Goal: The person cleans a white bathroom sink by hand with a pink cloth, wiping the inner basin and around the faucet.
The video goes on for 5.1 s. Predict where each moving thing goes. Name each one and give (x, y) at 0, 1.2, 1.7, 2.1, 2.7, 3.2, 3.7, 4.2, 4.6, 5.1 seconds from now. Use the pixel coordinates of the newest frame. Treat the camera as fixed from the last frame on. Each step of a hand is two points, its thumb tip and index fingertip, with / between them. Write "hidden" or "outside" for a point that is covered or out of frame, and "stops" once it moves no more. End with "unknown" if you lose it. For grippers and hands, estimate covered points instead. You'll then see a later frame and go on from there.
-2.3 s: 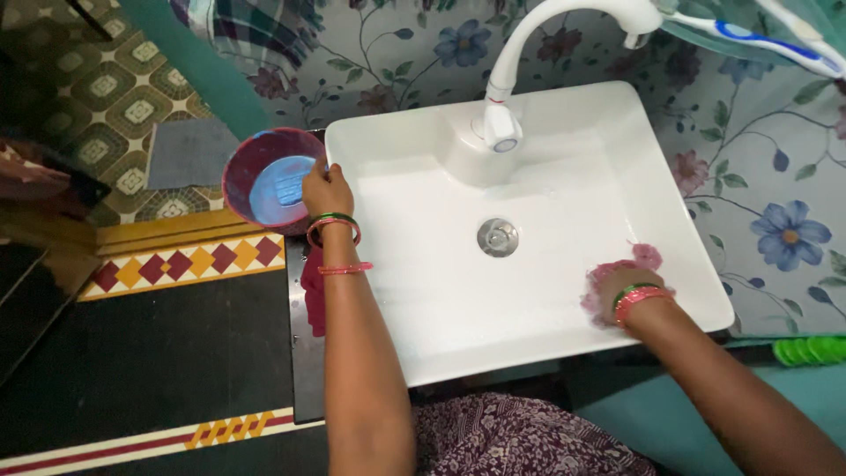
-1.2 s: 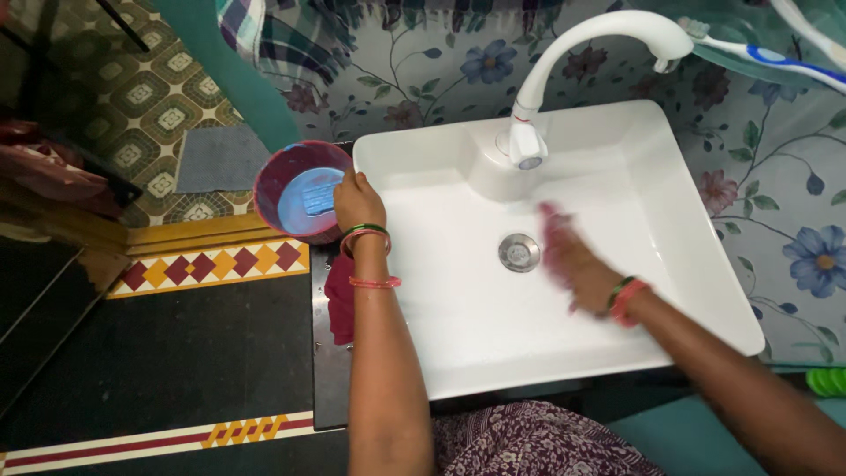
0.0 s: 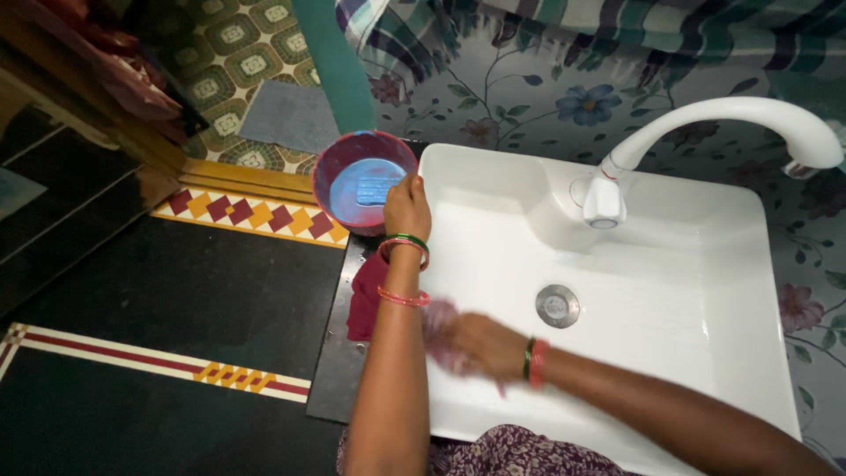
pink cloth: (446, 338) (517, 255) (619, 251) (670, 294) (642, 415) (447, 359) (460, 224) (501, 253) (570, 292) (661, 271)
right hand: (452, 361)/(436, 342) (522, 272)/(515, 242) (613, 263)/(619, 247) (661, 303)/(675, 283) (634, 420)/(635, 423) (448, 397)/(438, 338) (459, 249)/(455, 206) (501, 273)/(505, 227) (582, 290)/(560, 264) (670, 274)/(669, 242)

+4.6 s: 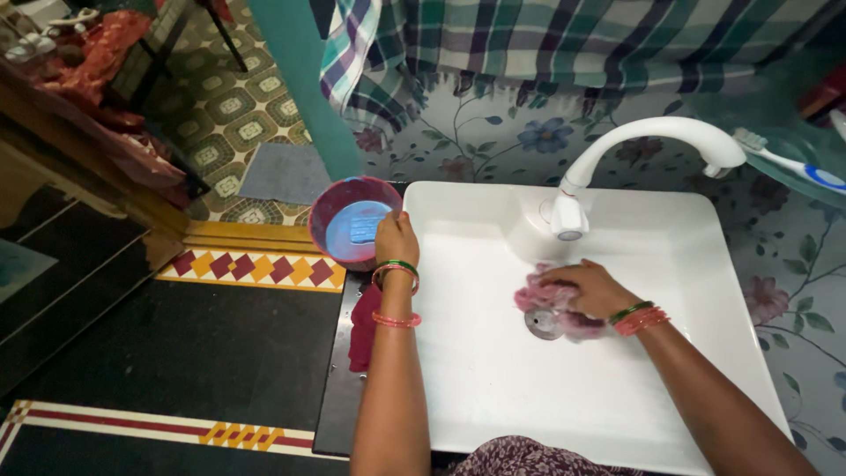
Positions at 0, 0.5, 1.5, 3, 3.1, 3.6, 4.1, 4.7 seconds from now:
pink cloth: (555, 301) (636, 272) (452, 353) (639, 286) (646, 324) (551, 374) (451, 323) (481, 286)
right hand: (566, 298)/(542, 276) (645, 274)/(639, 245) (473, 395)/(444, 351) (636, 316)/(631, 266) (639, 354)/(646, 298) (544, 405)/(520, 338) (465, 364)/(442, 301) (488, 312)/(477, 267)

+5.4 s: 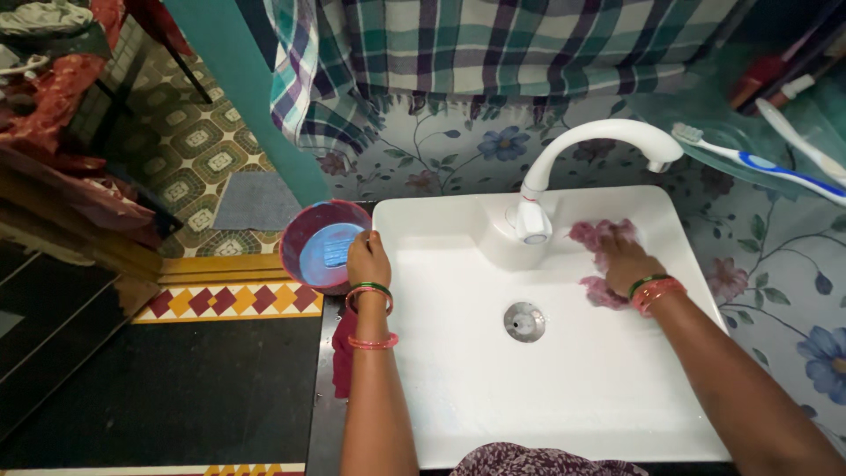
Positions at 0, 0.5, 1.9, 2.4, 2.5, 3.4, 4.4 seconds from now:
pink cloth: (603, 259) (632, 381) (417, 304) (498, 416) (577, 424) (631, 315) (556, 268)
right hand: (596, 275)/(604, 229) (633, 387)/(635, 376) (436, 328)/(418, 321) (530, 430)/(489, 436) (594, 426)/(575, 428) (629, 351)/(605, 303) (555, 294)/(546, 259)

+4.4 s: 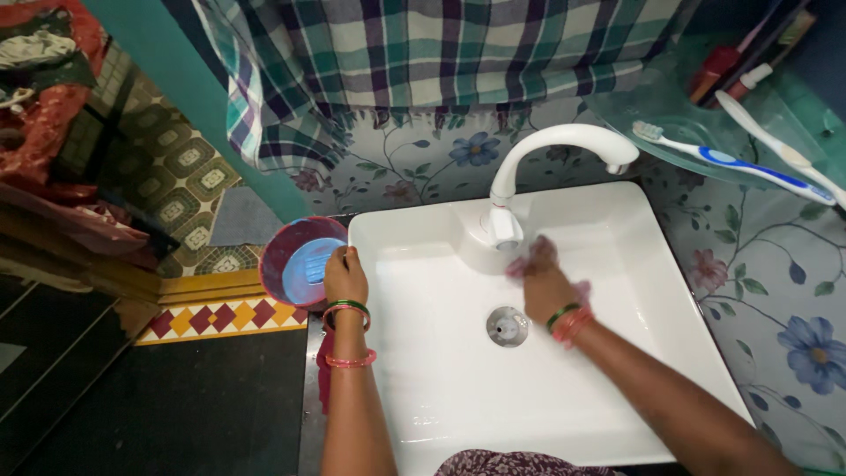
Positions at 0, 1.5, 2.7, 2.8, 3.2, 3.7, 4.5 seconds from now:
pink cloth: (539, 268) (399, 341) (393, 311) (395, 285) (394, 317) (410, 361) (399, 373)
right hand: (540, 295)/(529, 259) (406, 356)/(387, 352) (393, 332)/(386, 315) (389, 309)/(381, 285) (395, 340)/(379, 304) (417, 380)/(397, 360) (410, 395)/(383, 371)

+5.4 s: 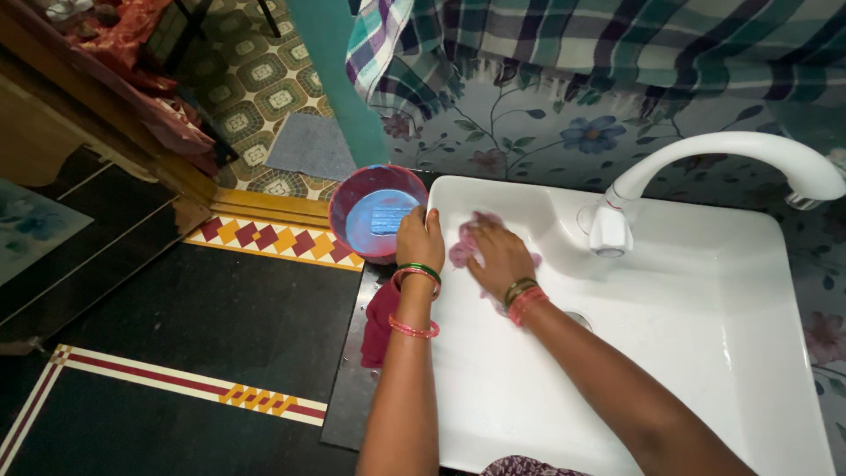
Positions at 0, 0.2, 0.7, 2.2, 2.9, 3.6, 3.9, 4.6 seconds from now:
pink cloth: (478, 246) (510, 265) (624, 296) (525, 326) (470, 253) (465, 402) (493, 265) (460, 367)
right hand: (472, 260)/(470, 232) (506, 276)/(506, 243) (618, 298)/(619, 273) (521, 356)/(515, 307) (458, 272)/(451, 236) (468, 415)/(442, 396) (491, 274)/(480, 262) (458, 388)/(438, 367)

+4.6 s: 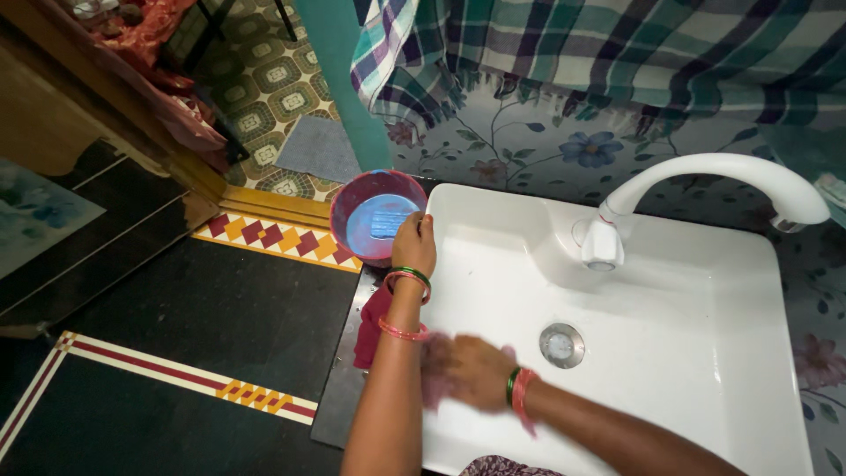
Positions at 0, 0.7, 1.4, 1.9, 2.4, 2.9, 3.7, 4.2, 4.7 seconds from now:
pink cloth: (447, 370) (500, 274) (672, 319) (584, 432) (442, 370) (461, 261) (623, 306) (672, 374) (545, 426)
right hand: (444, 390)/(425, 368) (483, 286)/(492, 250) (657, 312)/(656, 289) (576, 461)/(557, 422) (435, 384)/(427, 367) (456, 270)/(455, 243) (617, 314)/(608, 293) (657, 375)/(675, 342) (538, 470)/(525, 415)

